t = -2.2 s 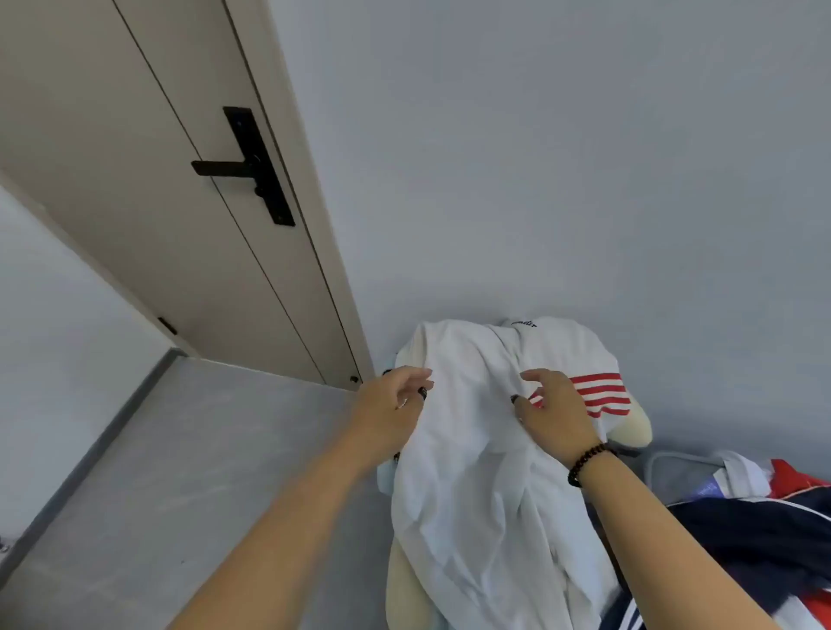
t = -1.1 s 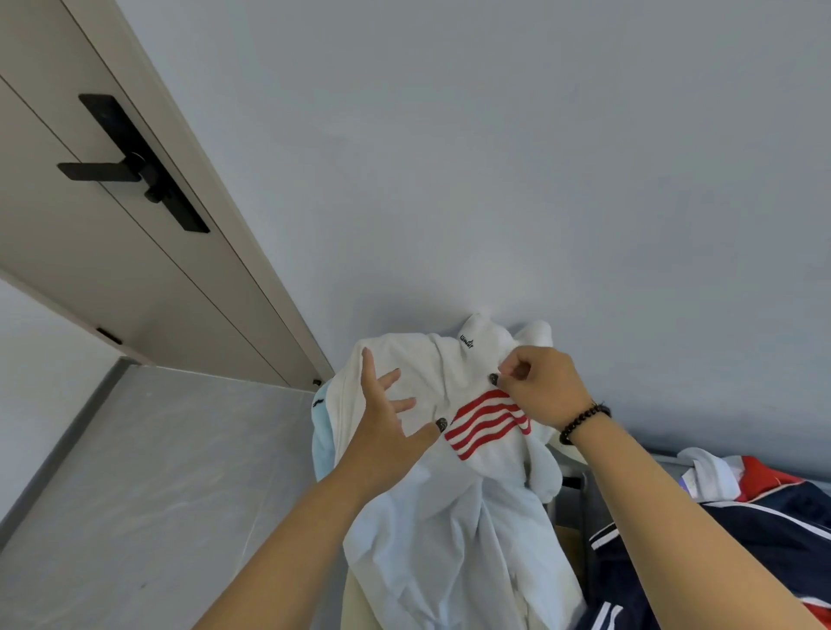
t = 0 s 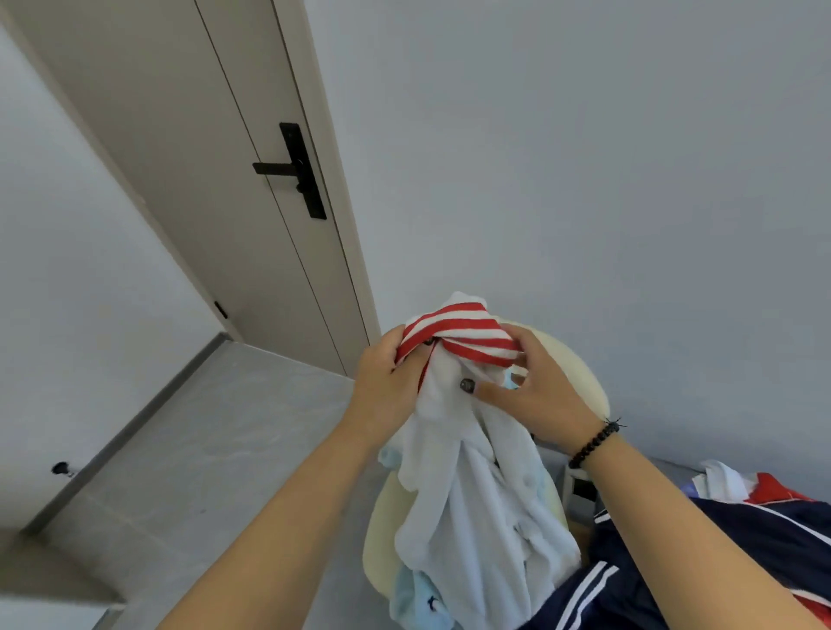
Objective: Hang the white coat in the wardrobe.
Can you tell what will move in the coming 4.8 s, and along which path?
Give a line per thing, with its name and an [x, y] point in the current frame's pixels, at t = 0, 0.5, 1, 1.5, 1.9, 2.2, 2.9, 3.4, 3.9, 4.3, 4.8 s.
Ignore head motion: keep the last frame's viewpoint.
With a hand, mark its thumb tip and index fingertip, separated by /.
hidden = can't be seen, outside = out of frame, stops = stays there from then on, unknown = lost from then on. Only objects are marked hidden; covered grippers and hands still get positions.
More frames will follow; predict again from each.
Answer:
white coat with red stripes: [474, 461] [406, 549] [353, 423] [305, 452] [232, 521] [81, 617] hidden hidden outside hidden hidden
left hand: [425, 338]/[443, 322] [303, 359]/[318, 334] [232, 461]/[273, 459] [61, 414]/[61, 387] outside outside unknown
right hand: [464, 380]/[482, 327] [397, 407]/[398, 407] [325, 285]/[289, 252] [276, 320]/[256, 323] [280, 326]/[273, 339] [60, 503]/outside unknown

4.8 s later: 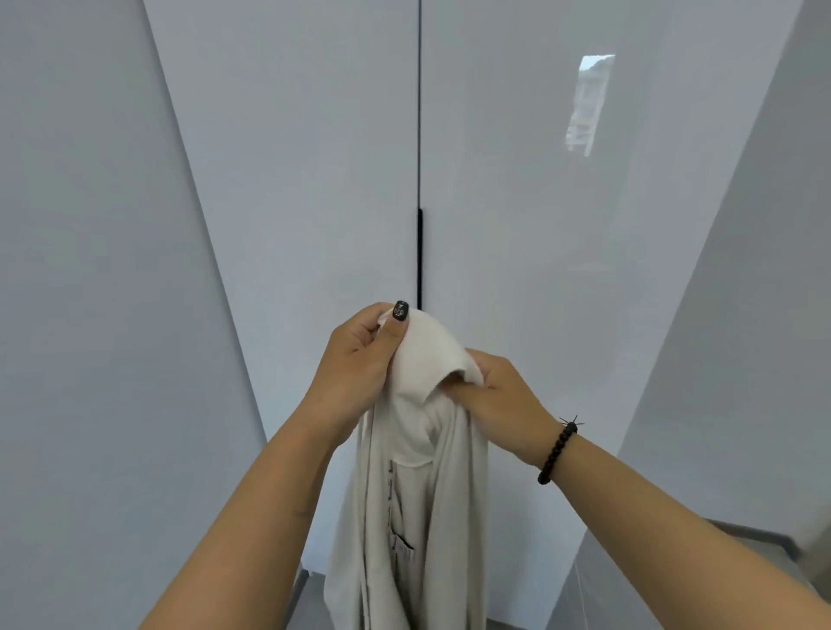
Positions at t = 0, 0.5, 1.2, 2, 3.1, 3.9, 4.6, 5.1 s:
white coat with red stripes: [415, 474] [337, 419] [375, 376] [267, 406] outside [468, 546] [440, 435] [455, 450]
white wardrobe door with black handle: [558, 299] [558, 299] [558, 299] [543, 320] [704, 391] [762, 425] stops
plain white wardrobe door: [312, 273] [312, 273] [312, 273] [312, 273] [312, 273] [312, 273] [312, 273] [327, 248]
left hand: [406, 305]/[422, 334] [359, 424]/[304, 373] [315, 328]/[329, 335] [272, 348]/[284, 353] [507, 515]/[521, 513] [498, 439]/[506, 443] [425, 370]/[449, 341] [404, 352]/[412, 338]
right hand: [440, 380]/[433, 389] [350, 298]/[345, 309] [429, 312]/[430, 298] [398, 340]/[414, 315] [704, 553]/[763, 592] [513, 511]/[586, 435] [475, 402]/[487, 407] [490, 430]/[491, 419]

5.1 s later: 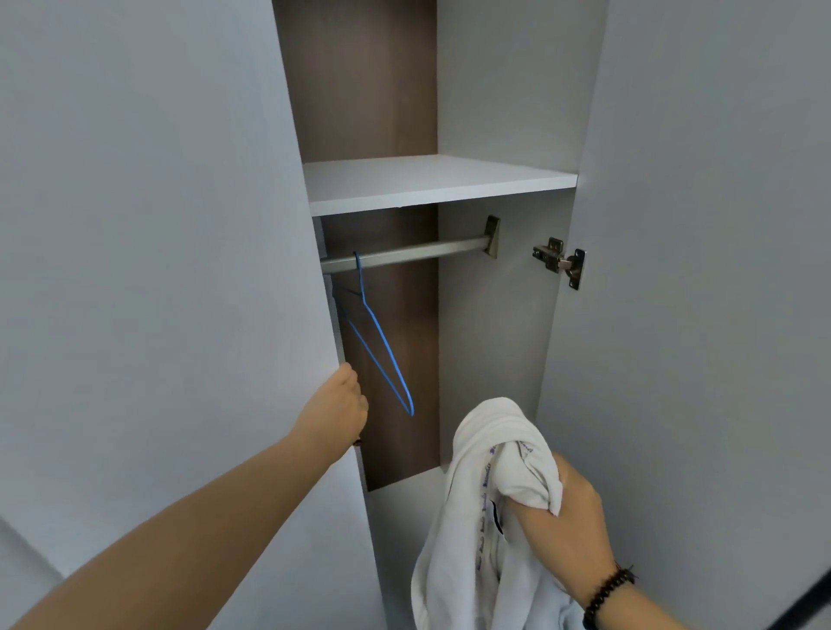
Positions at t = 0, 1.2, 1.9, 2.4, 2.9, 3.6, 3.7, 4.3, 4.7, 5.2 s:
white coat with red stripes: [487, 526] outside hidden hidden outside outside outside [428, 601] [349, 527] [340, 516]
plain white wardrobe door: [169, 325] [0, 506] outside [29, 545] stops
left hand: [333, 423]/[336, 400] outside outside outside outside outside outside [429, 513]/[380, 495] [241, 524]/[248, 514] [301, 418]/[307, 429]
right hand: [509, 478]/[511, 467] outside unknown

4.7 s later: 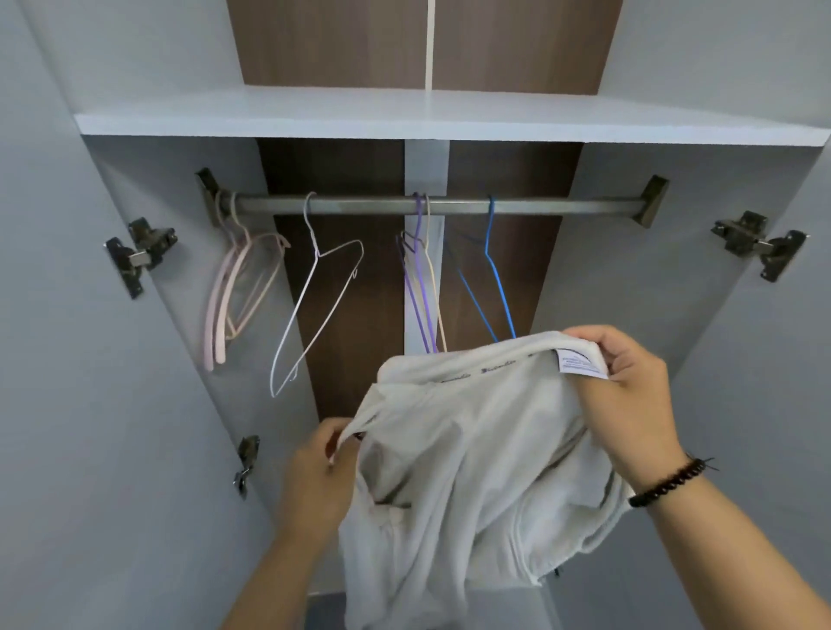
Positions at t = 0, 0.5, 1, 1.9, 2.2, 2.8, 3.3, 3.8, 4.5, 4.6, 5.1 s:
white coat with red stripes: [467, 474] [452, 459] [461, 401] [457, 406] [463, 452] [397, 581] [382, 592] outside outside outside outside
blue hanger: [487, 286] [487, 286] [487, 286] [532, 298] [598, 357] [659, 522] [565, 520] [566, 549] [618, 552] [621, 553] [650, 580]
left hand: [357, 439]/[367, 432] [429, 356]/[430, 368] [453, 318]/[470, 324] [429, 316]/[442, 322] [415, 341]/[421, 346] [362, 399]/[374, 406] [360, 384]/[363, 418] [535, 411]/[478, 445] [480, 478]/[483, 467] [470, 473]/[479, 452] [654, 534]/[658, 528]
right hand: [564, 364]/[553, 343] [487, 396]/[501, 416] [499, 284]/[504, 266] [528, 243]/[522, 246] [586, 297]/[578, 312] [644, 464]/[637, 491] [562, 476]/[579, 514] [541, 504]/[557, 536] [622, 466]/[630, 514] [631, 469]/[634, 511] [649, 474]/[694, 542]

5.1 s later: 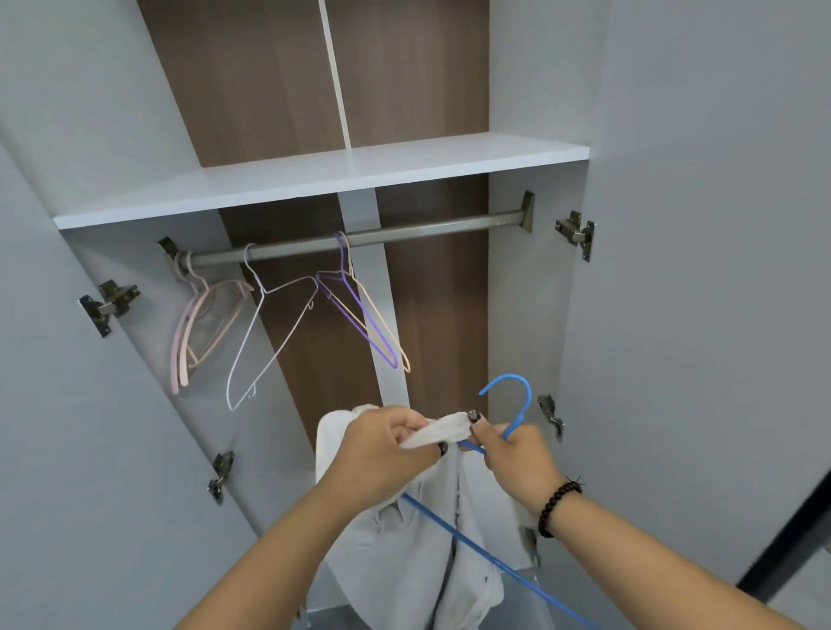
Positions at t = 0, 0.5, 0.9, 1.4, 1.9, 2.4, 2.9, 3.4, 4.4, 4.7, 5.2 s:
white coat with red stripes: [415, 526] [372, 486] [379, 511] [411, 518] [424, 519] [397, 535] [336, 516] [243, 538] [218, 545] [281, 520] [368, 503]
blue hanger: [480, 494] [464, 445] [476, 455] [495, 460] [491, 449] [481, 463] [390, 416] [291, 394] [195, 464] [240, 442] [347, 428]
left hand: [443, 444]/[439, 437] [299, 385]/[301, 347] [344, 400]/[326, 426] [339, 405]/[337, 427] [408, 423]/[401, 395] [426, 426]/[404, 435] [326, 396]/[312, 402] [215, 407]/[189, 437] [81, 466]/[36, 501] [133, 445]/[118, 465] [266, 419]/[247, 446]
right hand: [470, 413]/[493, 454] [433, 395]/[446, 415] [451, 406]/[455, 424] [477, 404]/[519, 431] [456, 394]/[490, 424] [503, 438]/[497, 409] [508, 450]/[535, 420] [364, 483]/[355, 463] [368, 420]/[379, 427] [418, 393]/[437, 391] [422, 353]/[451, 360]

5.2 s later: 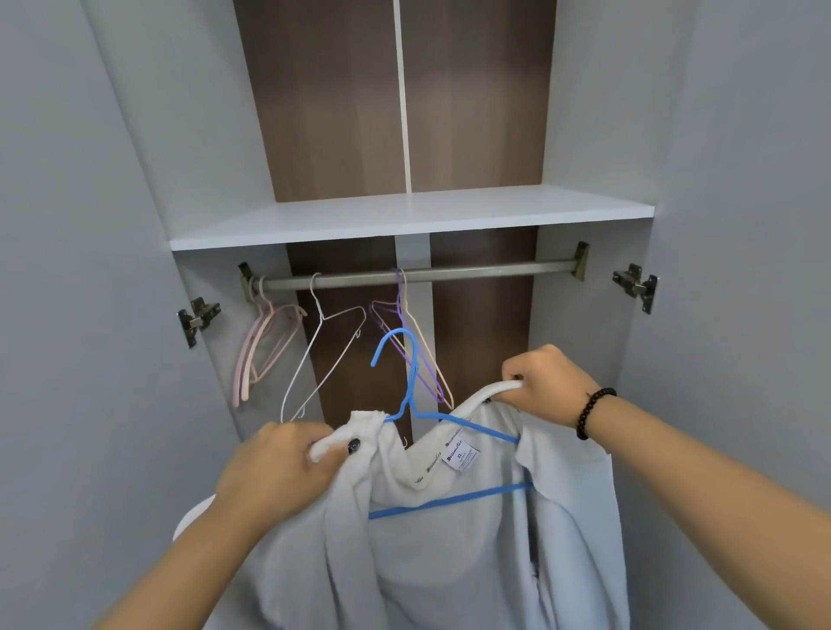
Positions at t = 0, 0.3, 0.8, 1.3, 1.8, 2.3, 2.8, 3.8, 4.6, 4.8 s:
white coat with red stripes: [435, 533] [469, 529] [477, 509] [497, 508] [532, 474] [562, 464] [564, 410] [534, 379] [486, 350] [497, 361]
blue hanger: [418, 455] [469, 468] [479, 419] [493, 442] [494, 403] [531, 404] [567, 368] [553, 336] [516, 327] [519, 327]
left hand: [344, 437]/[325, 462] [407, 446]/[386, 466] [413, 423]/[407, 440] [446, 439]/[434, 454] [444, 417]/[446, 409] [499, 399]/[490, 391] [535, 370]/[538, 359] [486, 329]/[487, 330] [469, 308]/[448, 288] [481, 319]/[474, 314]
right hand: [489, 389]/[518, 398] [488, 382]/[521, 397] [571, 406]/[595, 399] [507, 426]/[509, 413] [565, 377]/[560, 320] [561, 377]/[582, 375] [590, 354]/[617, 367] [563, 321]/[578, 330] [531, 335]/[539, 350] [536, 334]/[544, 351]

